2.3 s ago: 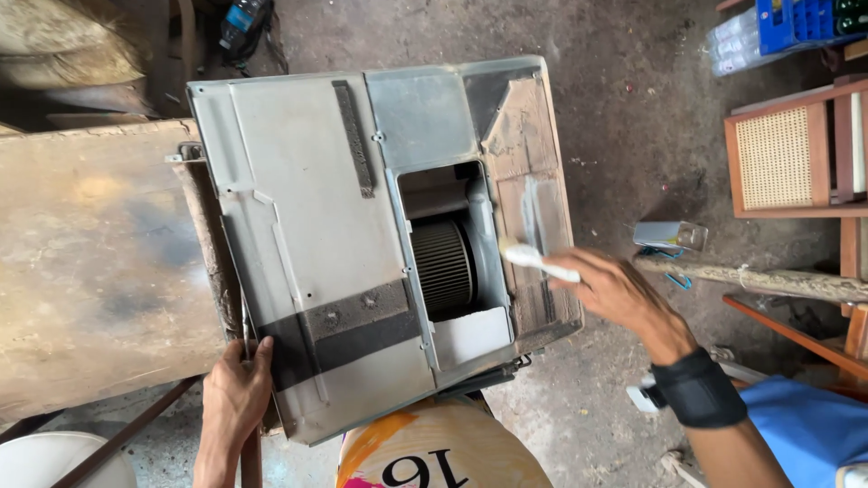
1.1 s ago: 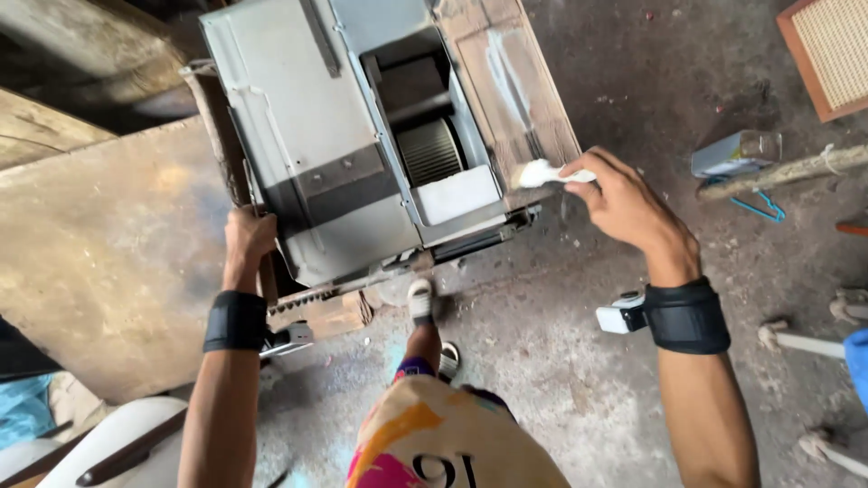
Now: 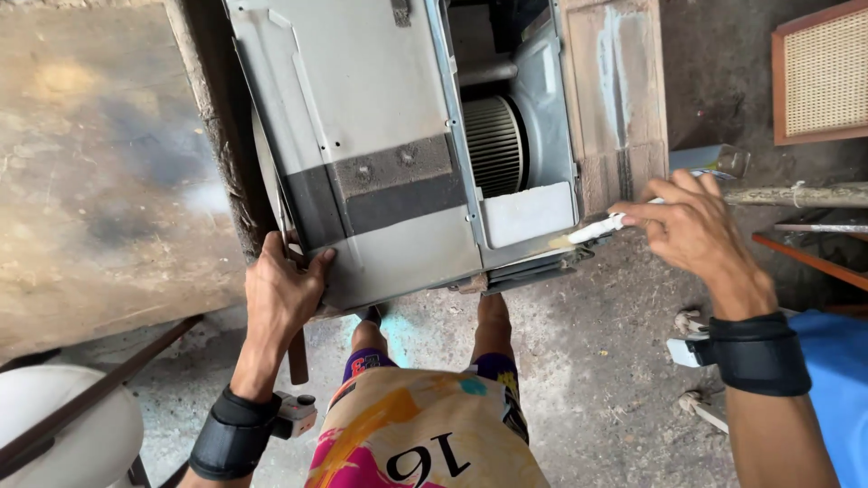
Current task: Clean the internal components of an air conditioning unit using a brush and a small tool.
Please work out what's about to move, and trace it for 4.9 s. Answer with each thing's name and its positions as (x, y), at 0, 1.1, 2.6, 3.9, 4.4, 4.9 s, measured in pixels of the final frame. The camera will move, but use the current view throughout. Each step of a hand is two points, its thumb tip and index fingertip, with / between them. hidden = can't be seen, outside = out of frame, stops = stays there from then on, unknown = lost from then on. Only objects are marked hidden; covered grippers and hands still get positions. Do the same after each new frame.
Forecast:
white-handled paintbrush: (604, 226) (598, 223) (550, 259) (634, 226) (604, 238) (629, 228)
thin metal screwdriver: (283, 230) (275, 231) (257, 209) (257, 218) (262, 220) (245, 212)
grey metal air conditioner cover panel: (448, 115) (443, 107) (442, 106) (422, 107) (434, 112) (438, 107)
left hand: (327, 252)/(296, 241) (319, 249)/(284, 248) (313, 246)/(287, 251) (304, 271)/(277, 263) (313, 268)/(283, 259) (302, 262)/(273, 252)
right hand: (652, 224)/(618, 212) (636, 217)/(607, 209) (575, 263)/(571, 245) (618, 219)/(636, 221) (613, 230)/(620, 232) (641, 216)/(648, 219)

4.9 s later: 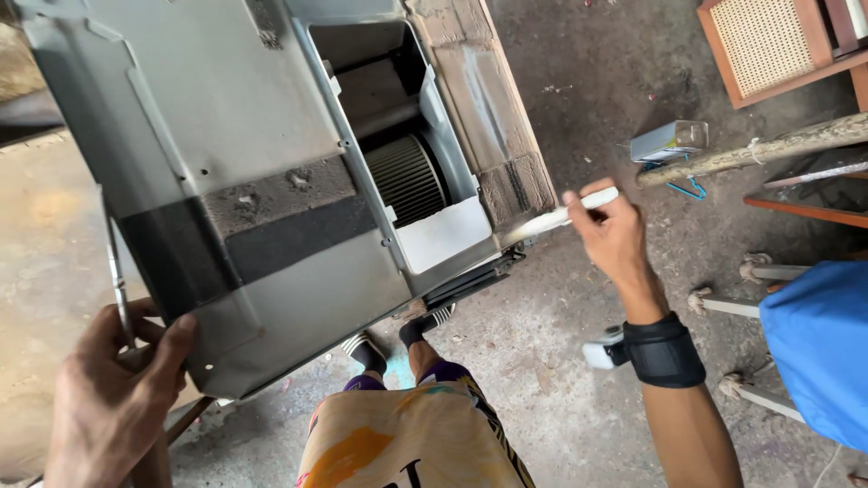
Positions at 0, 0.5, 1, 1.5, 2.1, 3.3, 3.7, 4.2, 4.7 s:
white-handled paintbrush: (559, 217) (600, 183) (593, 163) (583, 166) (579, 158) (580, 167) (561, 131) (571, 149) (563, 148)
thin metal screwdriver: (119, 287) (126, 292) (119, 289) (120, 291) (122, 282) (139, 281) stops
grey metal air conditioner cover panel: (305, 142) (335, 123) (335, 126) (330, 127) (329, 123) (332, 126) (321, 126) stops
right hand: (566, 202)/(577, 204) (597, 173)/(612, 177) (601, 162)/(605, 153) (584, 156)/(593, 158) (586, 154)/(592, 153) (581, 161)/(589, 164) (568, 142)/(574, 138) (558, 153)/(567, 149) (561, 156)/(568, 149)

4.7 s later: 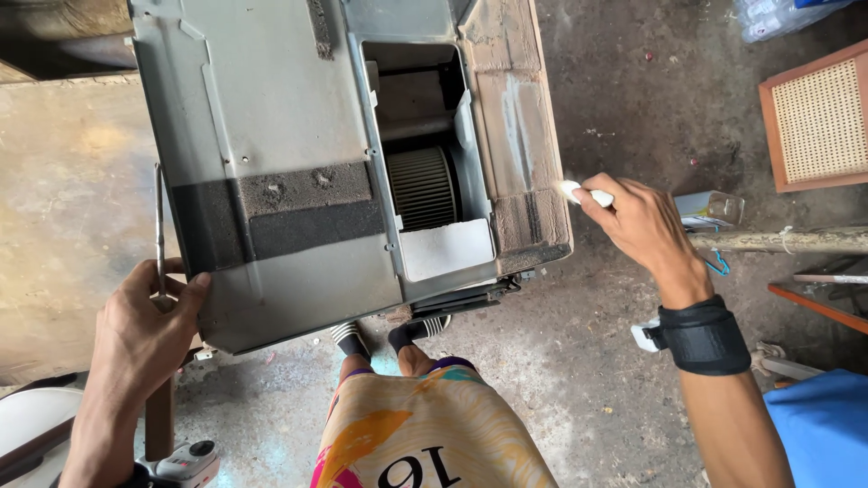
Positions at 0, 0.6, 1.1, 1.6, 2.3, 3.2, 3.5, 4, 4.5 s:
white-handled paintbrush: (583, 194) (548, 232) (560, 261) (579, 233) (515, 270) (363, 263) (344, 323) (375, 293) (356, 277)
thin metal screwdriver: (160, 244) (159, 243) (162, 246) (155, 248) (190, 252) (115, 302) (90, 360) (167, 433) (163, 414)
left hand: (202, 281)/(185, 276) (201, 277)/(183, 274) (200, 278)/(180, 273) (197, 282)/(179, 284) (216, 277)/(208, 271) (134, 322)/(150, 310) (102, 378)/(122, 370) (177, 445)/(177, 447) (173, 430)/(176, 428)
right hand: (579, 201)/(588, 196) (569, 232)/(565, 219) (551, 238)/(549, 231) (581, 237)/(582, 232) (508, 283)/(515, 269) (369, 275)/(378, 265) (333, 318)/(347, 316) (354, 285)/(370, 287) (355, 283)/(368, 274)

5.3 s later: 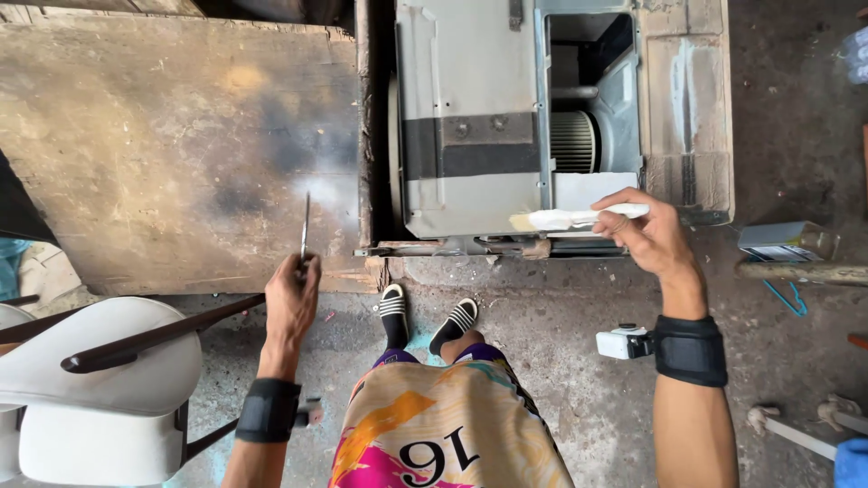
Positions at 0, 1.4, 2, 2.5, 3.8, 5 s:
white-handled paintbrush: (576, 218) (417, 113) (419, 55) (509, 183) outside outside
thin metal screwdriver: (304, 237) (366, 191) (376, 194) (369, 185) (374, 197) (380, 179)
left hand: (314, 259)/(311, 259) (380, 216)/(378, 216) (382, 216)/(380, 215) (403, 216)/(379, 221) (400, 218)/(380, 225) (399, 195)/(394, 199)
right hand: (602, 213)/(597, 208) (423, 112)/(432, 101) (425, 53)/(427, 44) (517, 157)/(511, 148) outside outside

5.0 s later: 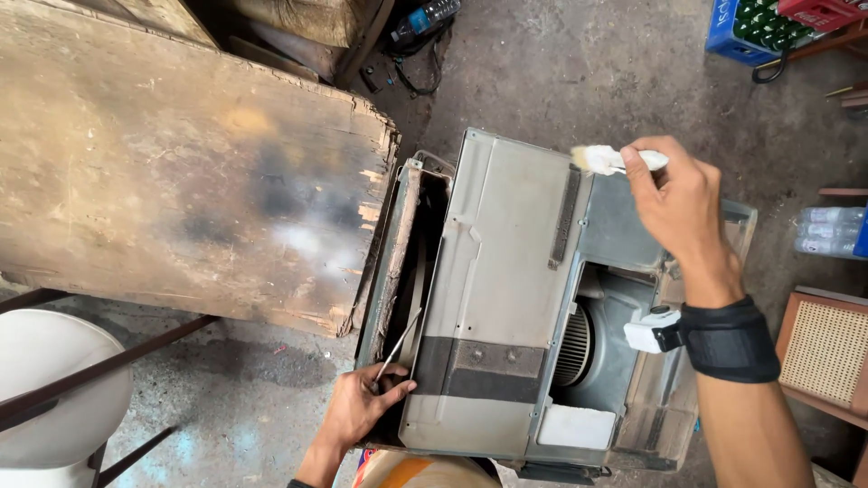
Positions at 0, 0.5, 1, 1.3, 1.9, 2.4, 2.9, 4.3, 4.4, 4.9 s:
white-handled paintbrush: (617, 160) (489, 158) (462, 159) (552, 199) (520, 222) (503, 221) (491, 287) (491, 205) (495, 242) (519, 308)
right hand: (624, 156)/(630, 146) (499, 163)/(507, 155) (478, 160)/(488, 157) (550, 192)/(559, 191) (508, 219)/(518, 220) (502, 240)/(511, 226) (490, 315)/(498, 298) (500, 238)/(492, 218) (512, 252)/(504, 234) (523, 294)/(511, 296)

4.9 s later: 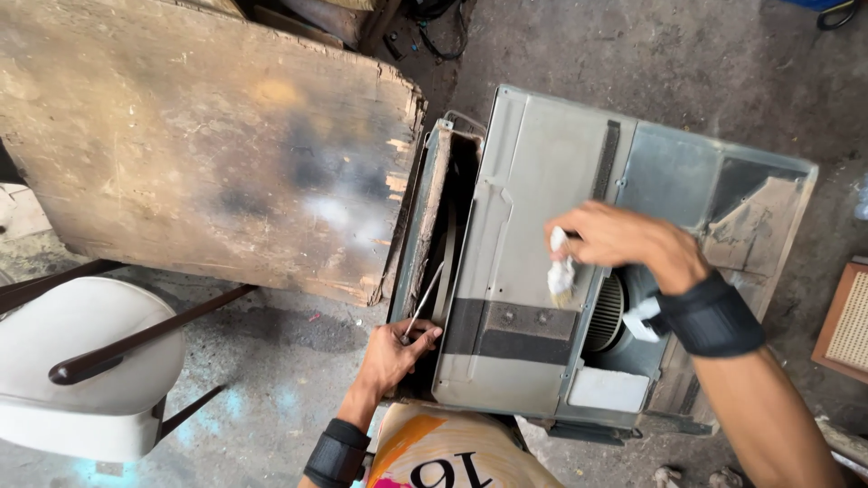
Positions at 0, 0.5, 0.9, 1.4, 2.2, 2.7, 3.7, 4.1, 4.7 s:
white-handled paintbrush: (560, 264) (528, 185) (517, 191) (593, 271) (629, 248) (591, 373) (580, 412) (581, 442) (647, 441)
thin metal screwdriver: (420, 304) (421, 302) (421, 298) (420, 301) (409, 300) (413, 288) (409, 334) (412, 342) (425, 360)
left hand: (437, 332)/(434, 330) (438, 328)/(434, 327) (437, 328)/(433, 326) (437, 328)/(432, 328) (428, 329)/(422, 326) (424, 320)/(413, 310) (427, 371)/(407, 346) (427, 382)/(406, 356) (431, 398)/(411, 380)
right hand: (565, 250)/(552, 252) (567, 183)/(541, 182) (550, 181)/(521, 179) (595, 257)/(592, 258) (635, 254)/(644, 247) (596, 372)/(602, 364) (596, 421)/(599, 405) (600, 447)/(606, 433) (669, 441)/(656, 440)

